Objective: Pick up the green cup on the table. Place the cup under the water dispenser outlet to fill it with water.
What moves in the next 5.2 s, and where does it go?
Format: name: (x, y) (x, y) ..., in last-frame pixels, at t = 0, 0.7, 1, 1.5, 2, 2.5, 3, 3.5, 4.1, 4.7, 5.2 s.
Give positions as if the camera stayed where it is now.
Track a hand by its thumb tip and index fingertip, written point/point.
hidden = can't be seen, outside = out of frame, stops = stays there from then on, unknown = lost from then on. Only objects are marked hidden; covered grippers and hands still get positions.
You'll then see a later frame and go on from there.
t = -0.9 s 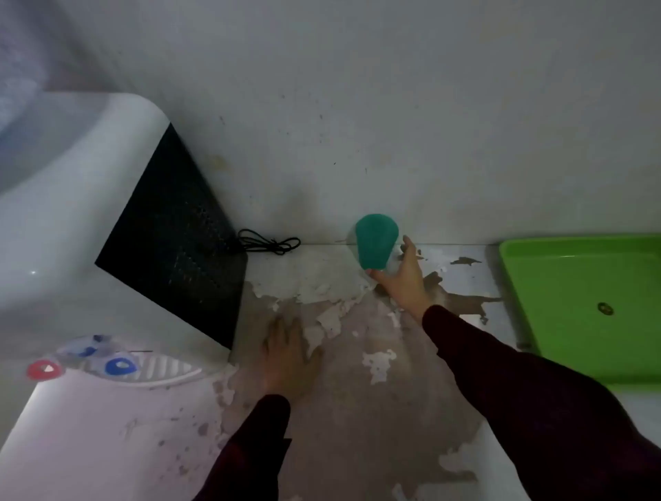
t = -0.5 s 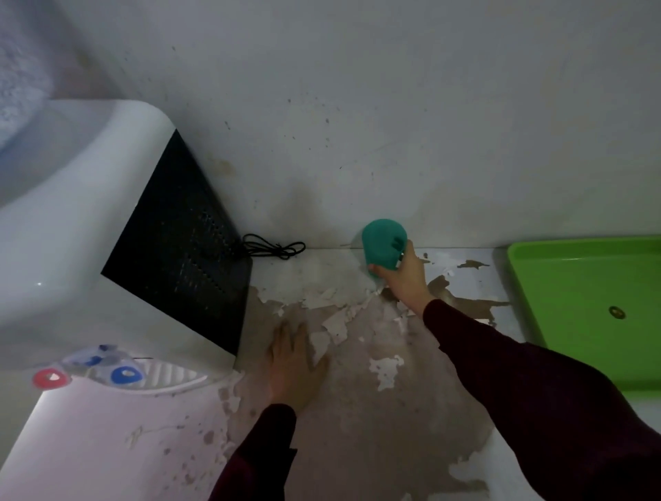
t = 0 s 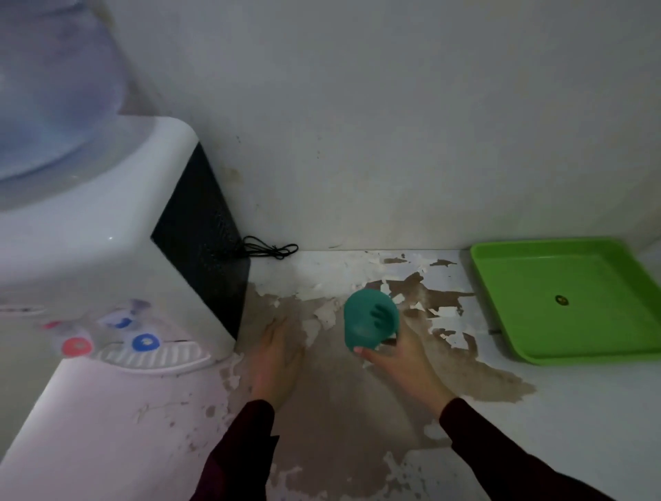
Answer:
green plastic cup: (370, 319) (168, 399) (147, 388) (146, 355) (159, 353) stops
blue and white tap lever: (143, 339) (143, 339) (143, 339) (143, 339) (117, 351) (103, 350) (102, 351) (103, 351) (111, 349) (104, 352) (100, 353)
left hand: (300, 344)/(285, 316) (175, 406)/(166, 377) (156, 388)/(142, 367) (164, 369)/(141, 332) (170, 368)/(152, 331) stops
right hand: (352, 347)/(370, 306) (169, 412)/(185, 364) (173, 368)/(173, 345) (150, 338)/(158, 349) (128, 337)/(129, 362) (119, 336)/(110, 362) (120, 336)/(112, 363) (119, 337)/(113, 363) (120, 337)/(123, 360) (119, 337)/(113, 365) (118, 338)/(110, 366)

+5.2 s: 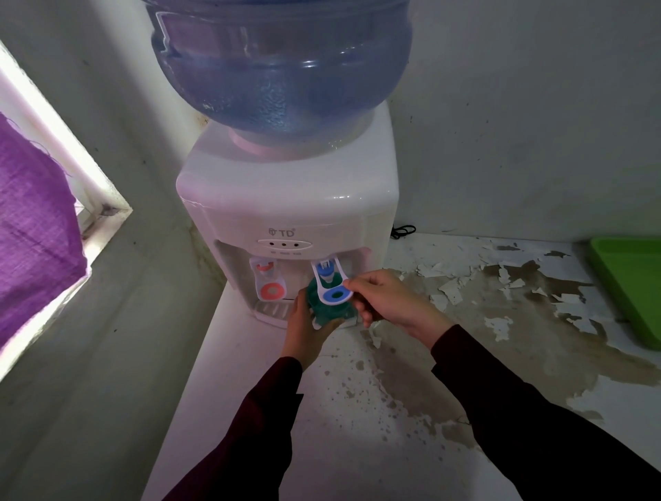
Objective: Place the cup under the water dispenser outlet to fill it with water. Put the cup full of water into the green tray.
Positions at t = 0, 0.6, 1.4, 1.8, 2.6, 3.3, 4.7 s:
green plastic cup: (330, 305) (332, 305) (331, 305) (331, 306) (332, 312) (424, 323) outside
left hand: (341, 321)/(318, 287) (342, 321)/(318, 286) (341, 321)/(317, 285) (342, 320)/(317, 286) (345, 323)/(324, 295) (433, 350)/(419, 311) outside
right hand: (342, 280)/(344, 301) (342, 281)/(344, 302) (343, 281)/(345, 302) (343, 283)/(345, 302) (337, 314)/(352, 284) (409, 343)/(430, 307) outside

